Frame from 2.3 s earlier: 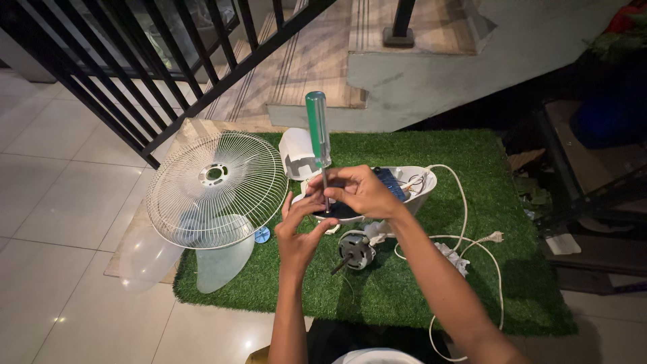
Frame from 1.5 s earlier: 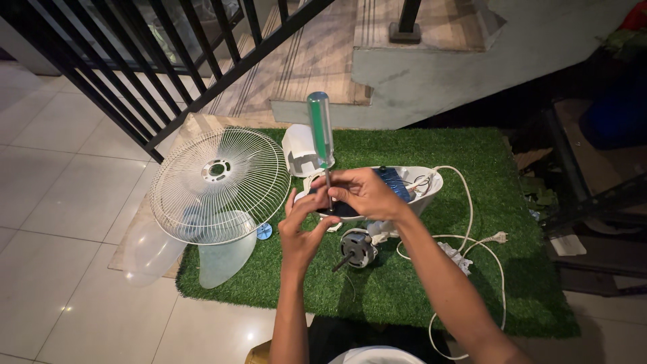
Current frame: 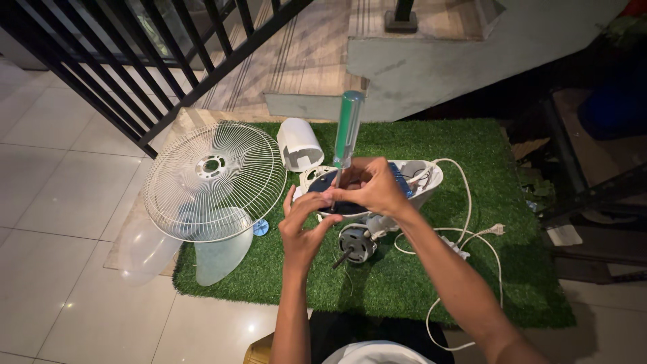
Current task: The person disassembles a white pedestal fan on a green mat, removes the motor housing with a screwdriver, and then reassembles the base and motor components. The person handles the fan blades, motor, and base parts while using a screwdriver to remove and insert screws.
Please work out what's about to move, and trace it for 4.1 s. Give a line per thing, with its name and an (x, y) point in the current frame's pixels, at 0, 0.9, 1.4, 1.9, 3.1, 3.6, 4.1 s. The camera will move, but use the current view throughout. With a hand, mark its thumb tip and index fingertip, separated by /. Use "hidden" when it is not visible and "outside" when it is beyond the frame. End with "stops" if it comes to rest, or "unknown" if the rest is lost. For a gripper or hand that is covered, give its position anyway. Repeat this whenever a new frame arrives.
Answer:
green-handled screwdriver: (344, 152) (315, 165) (321, 148) (325, 152) (352, 169) (348, 179) (350, 172)
white fan base with motor and cord: (378, 196) (380, 201) (380, 215) (383, 228) (386, 226) (388, 230) (394, 227)
left hand: (342, 217)/(329, 204) (335, 223)/(323, 208) (328, 209)/(324, 209) (337, 214)/(337, 210) (348, 233)/(335, 208) (348, 233)/(334, 211) (365, 238)/(350, 217)
right hand: (330, 196)/(334, 185) (320, 208)/(324, 199) (331, 190)/(333, 123) (326, 132)/(291, 70) (370, 160)/(356, 133) (337, 155)/(364, 135) (359, 170)/(359, 132)

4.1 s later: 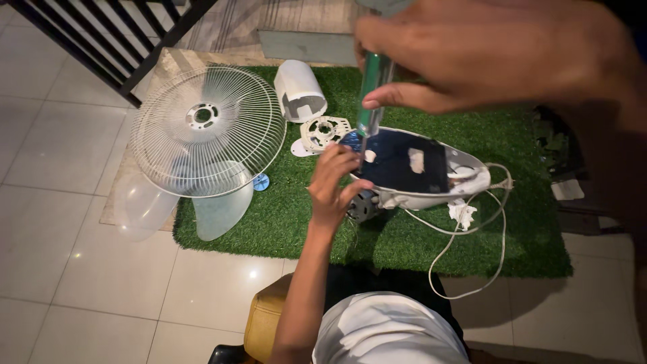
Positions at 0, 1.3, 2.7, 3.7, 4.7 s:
green-handled screwdriver: (370, 109) (393, 105) (449, 144) (478, 190) (459, 182)
white fan base with motor and cord: (406, 174) (404, 168) (423, 207) (456, 222) (465, 224)
left hand: (376, 185)/(360, 164) (381, 177)/(364, 159) (425, 303)/(429, 287) (390, 221)/(367, 191) (386, 213)/(374, 194)
right hand: (382, 107)/(383, 61) (382, 89)/(414, 68) (490, 155)/(483, 151) (527, 195)/(517, 195) (484, 176)/(496, 175)

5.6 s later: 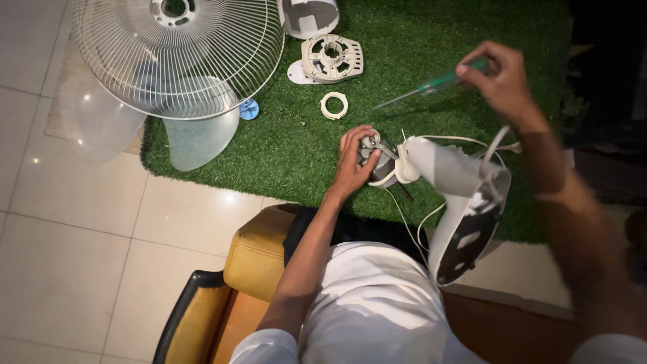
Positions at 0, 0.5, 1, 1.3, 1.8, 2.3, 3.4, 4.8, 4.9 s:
green-handled screwdriver: (435, 85) (427, 125) (421, 131) (421, 132) (417, 134) (417, 134) (407, 145) (410, 137) (405, 139)
white fan base with motor and cord: (457, 184) (444, 198) (440, 199) (441, 200) (440, 200) (440, 198) (434, 200) (429, 200) (428, 200)
right hand: (460, 67)/(464, 65) (461, 108)/(452, 106) (448, 115)/(440, 115) (446, 120)/(440, 116) (437, 122)/(436, 120) (436, 121)/(437, 118) (410, 149)/(401, 141) (411, 148)/(412, 121) (411, 150)/(412, 122)

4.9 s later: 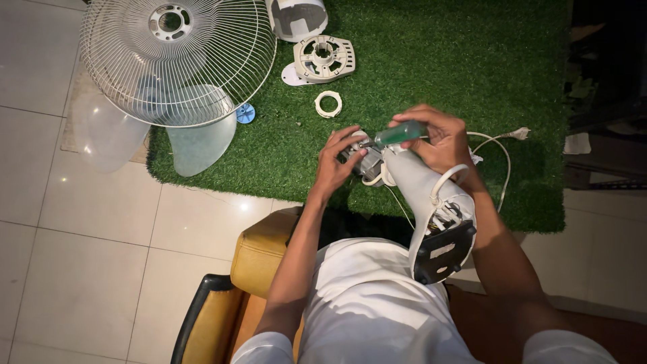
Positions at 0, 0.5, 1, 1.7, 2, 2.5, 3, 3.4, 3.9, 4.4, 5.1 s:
green-handled screwdriver: (390, 135) (376, 151) (386, 144) (386, 139) (384, 151) (384, 145) (388, 151) (385, 160) (386, 146) (390, 139) (393, 143)
right hand: (397, 145)/(396, 118) (392, 162)/(391, 132) (393, 151)/(383, 134) (398, 146)/(380, 133) (387, 172)/(380, 143) (387, 164)/(377, 142) (392, 168)/(378, 141) (399, 190)/(381, 153) (387, 158)/(373, 142) (392, 151)/(382, 132) (391, 157)/(380, 146)

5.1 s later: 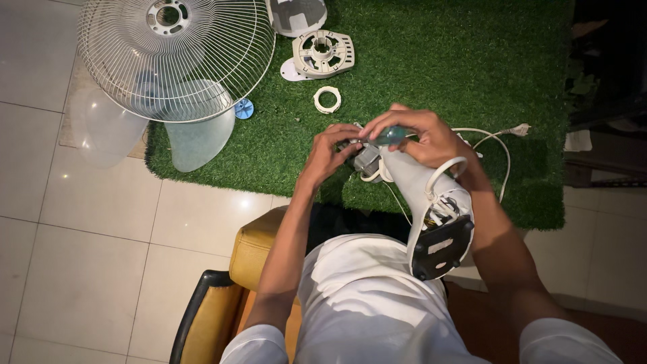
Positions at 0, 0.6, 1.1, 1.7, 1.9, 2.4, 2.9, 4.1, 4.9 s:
green-handled screwdriver: (385, 135) (425, 112) (421, 103) (413, 104) (414, 104) (411, 104) (411, 103) (406, 108) (396, 110)
left hand: (361, 148)/(363, 135) (363, 148)/(362, 139) (353, 135)/(353, 130) (292, 128)/(294, 121) (293, 127)/(294, 119) (298, 125)/(300, 119) (346, 147)/(349, 139) (360, 142)/(365, 134) (363, 146)/(363, 134)
right hand: (385, 150)/(372, 139) (446, 103)/(435, 85) (434, 102)/(427, 80) (427, 104)/(417, 84) (426, 106)/(417, 84) (423, 105)/(414, 85) (422, 106)/(410, 86) (416, 110)/(408, 88) (401, 107)/(405, 83)

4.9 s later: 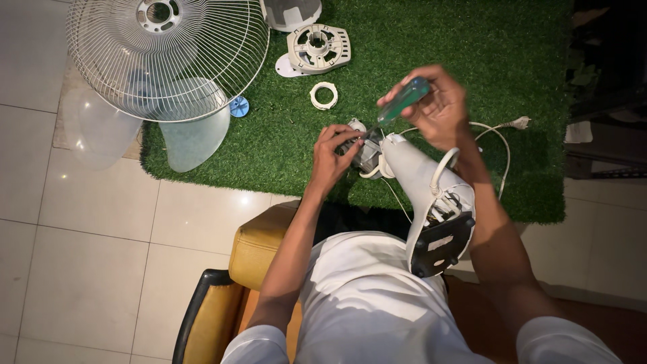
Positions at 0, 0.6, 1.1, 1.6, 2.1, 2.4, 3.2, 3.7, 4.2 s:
green-handled screwdriver: (394, 108) (392, 109) (392, 112) (393, 122) (395, 124) (396, 123) (392, 128) (391, 128) (388, 123)
right hand: (399, 105)/(403, 81) (395, 107)/(398, 87) (394, 110)/(396, 91) (382, 135)/(396, 113) (379, 132)/(392, 118) (381, 127)/(396, 117) (376, 141)/(394, 124) (384, 137)/(374, 105) (402, 138)/(395, 113)

